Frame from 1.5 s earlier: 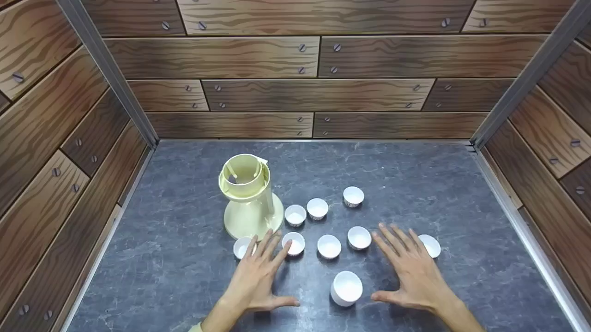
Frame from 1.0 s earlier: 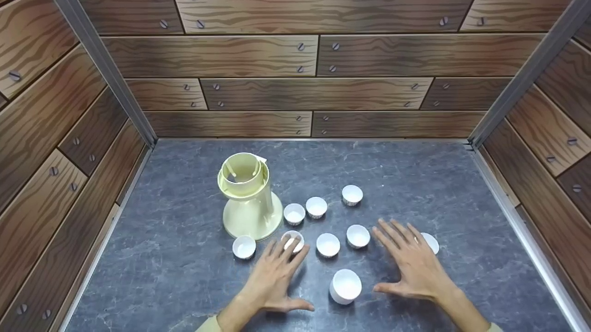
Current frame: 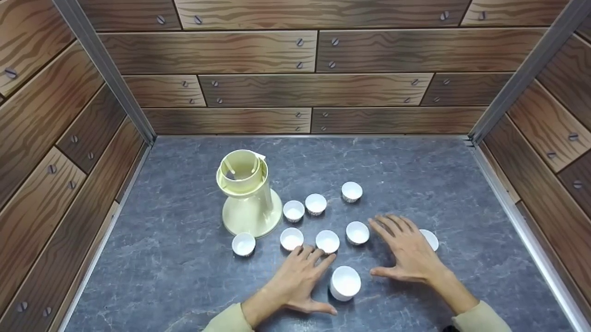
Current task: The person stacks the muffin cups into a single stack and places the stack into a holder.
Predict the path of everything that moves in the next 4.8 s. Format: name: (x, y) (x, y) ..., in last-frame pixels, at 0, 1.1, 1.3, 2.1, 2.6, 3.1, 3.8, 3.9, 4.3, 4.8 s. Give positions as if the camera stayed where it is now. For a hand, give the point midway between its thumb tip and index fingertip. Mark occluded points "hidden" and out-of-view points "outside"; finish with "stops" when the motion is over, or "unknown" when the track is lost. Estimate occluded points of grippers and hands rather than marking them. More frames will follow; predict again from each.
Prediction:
stack of white muffin cups: (344, 284) (346, 282) (347, 281) (342, 278) (337, 277) (331, 275) (326, 274) stops
left hand: (343, 283) (350, 285) (350, 284) (345, 281) (340, 280) (336, 278) (330, 277) stops
right hand: (375, 247) (367, 239) (366, 239) (363, 236) stops

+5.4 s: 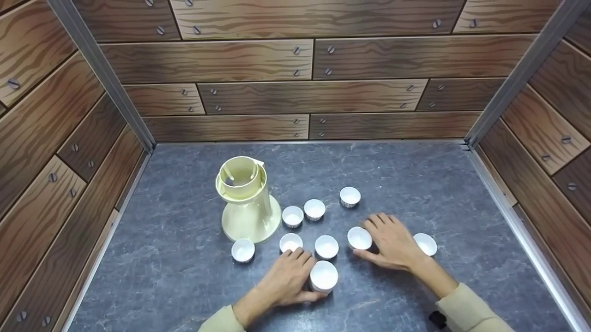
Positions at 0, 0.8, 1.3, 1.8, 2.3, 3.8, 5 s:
white muffin cup: (359, 239) (359, 241) (357, 245) (351, 254) (343, 264) (328, 273) (324, 273)
right hand: (364, 241) (363, 244) (361, 248) (355, 255) (347, 265) (334, 275) (330, 274)

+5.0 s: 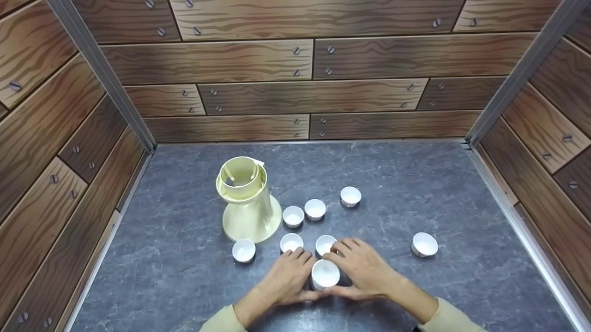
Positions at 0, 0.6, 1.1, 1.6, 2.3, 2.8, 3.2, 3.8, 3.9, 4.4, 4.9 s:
right hand: (331, 274) (333, 274) (347, 267) (361, 258) (385, 245) (399, 243) (407, 243) (417, 244) (418, 244) (423, 246) (424, 246)

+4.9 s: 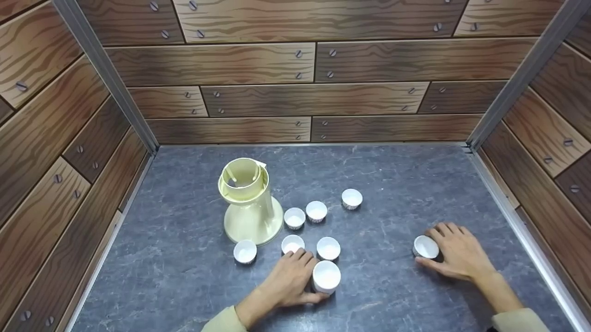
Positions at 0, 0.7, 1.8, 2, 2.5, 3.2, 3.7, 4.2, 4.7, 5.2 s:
white muffin cup: (426, 247) (424, 246) (411, 245) (407, 245) (397, 245) (383, 245) (376, 246) (369, 249) (365, 250) (355, 258)
right hand: (425, 249) (426, 247) (413, 246) (410, 247) (400, 247) (386, 246) (380, 247) (373, 251) (369, 253) (359, 260)

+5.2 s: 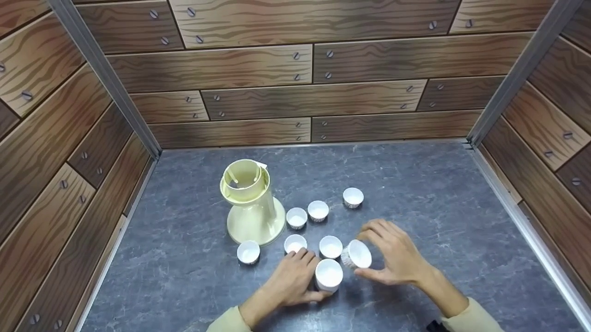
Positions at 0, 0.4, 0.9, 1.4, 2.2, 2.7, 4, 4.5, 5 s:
white muffin cup: (356, 255) (350, 258) (345, 262) (340, 264) (334, 269) (332, 270) stops
right hand: (361, 257) (355, 261) (349, 265) (344, 267) (339, 270) (338, 272) stops

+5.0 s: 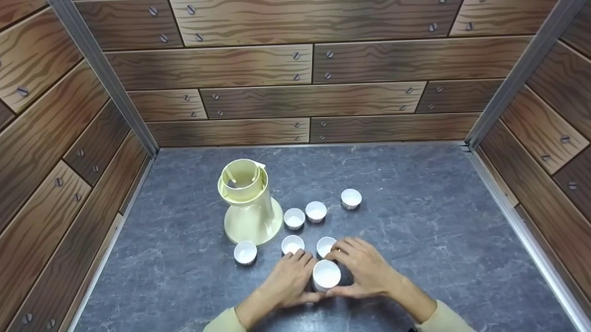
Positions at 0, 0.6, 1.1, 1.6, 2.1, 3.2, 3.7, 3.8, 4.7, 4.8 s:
right hand: (334, 277) (337, 271) (343, 257) (345, 245) (344, 243) (335, 247) (334, 248) (334, 248) (338, 250) (339, 250)

